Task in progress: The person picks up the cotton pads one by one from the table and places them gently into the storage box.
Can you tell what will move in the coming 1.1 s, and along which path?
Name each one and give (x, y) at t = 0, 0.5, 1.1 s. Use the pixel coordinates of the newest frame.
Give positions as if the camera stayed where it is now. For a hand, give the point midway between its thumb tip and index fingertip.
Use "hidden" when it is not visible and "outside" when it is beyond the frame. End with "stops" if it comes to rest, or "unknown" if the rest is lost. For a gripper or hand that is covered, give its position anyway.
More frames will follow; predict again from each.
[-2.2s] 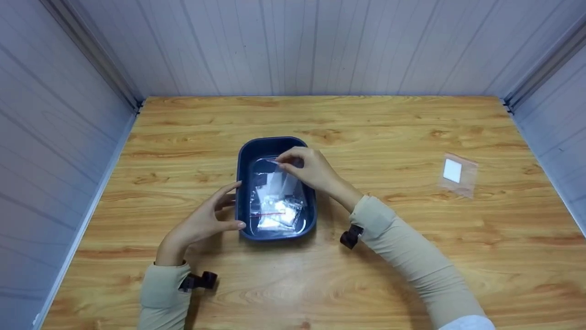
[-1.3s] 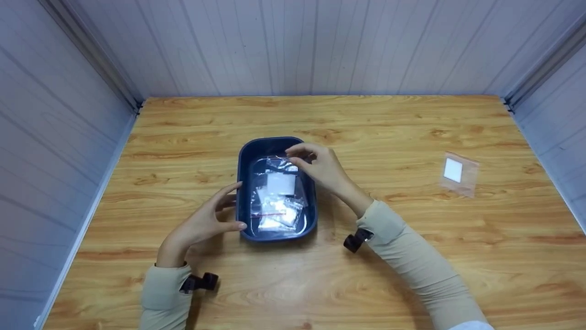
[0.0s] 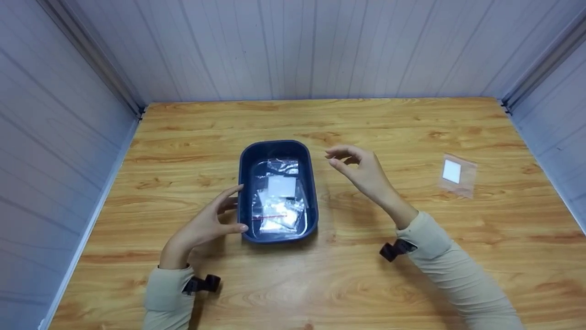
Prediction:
right hand: (326, 155) (348, 154) (375, 153)

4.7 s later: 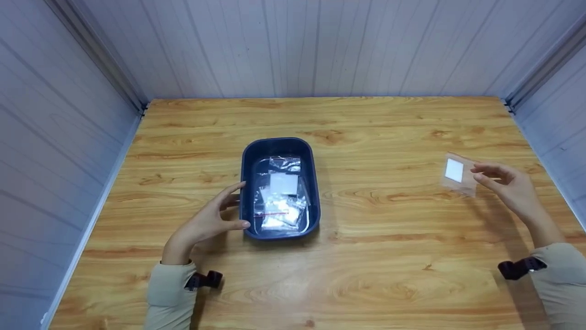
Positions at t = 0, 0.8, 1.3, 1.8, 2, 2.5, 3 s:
right hand: (473, 170) (469, 177) (465, 179) (462, 184) stops

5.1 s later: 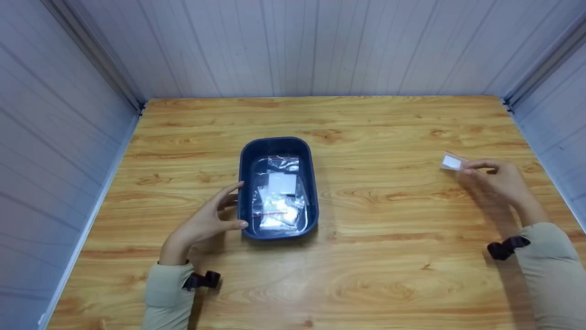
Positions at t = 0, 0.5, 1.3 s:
cotton pad in clear zip bag: (455, 163) (457, 161) (442, 167)
right hand: (462, 168) (466, 160) (450, 160)

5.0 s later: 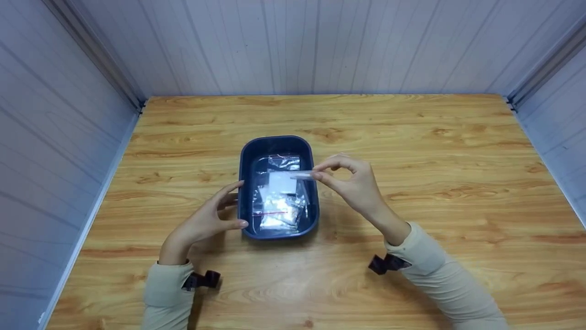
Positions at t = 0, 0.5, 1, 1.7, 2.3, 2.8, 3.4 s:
cotton pad in clear zip bag: (303, 175) (285, 182) (273, 191) (270, 197) (271, 200) stops
right hand: (312, 172) (293, 179) (282, 188) (277, 193) stops

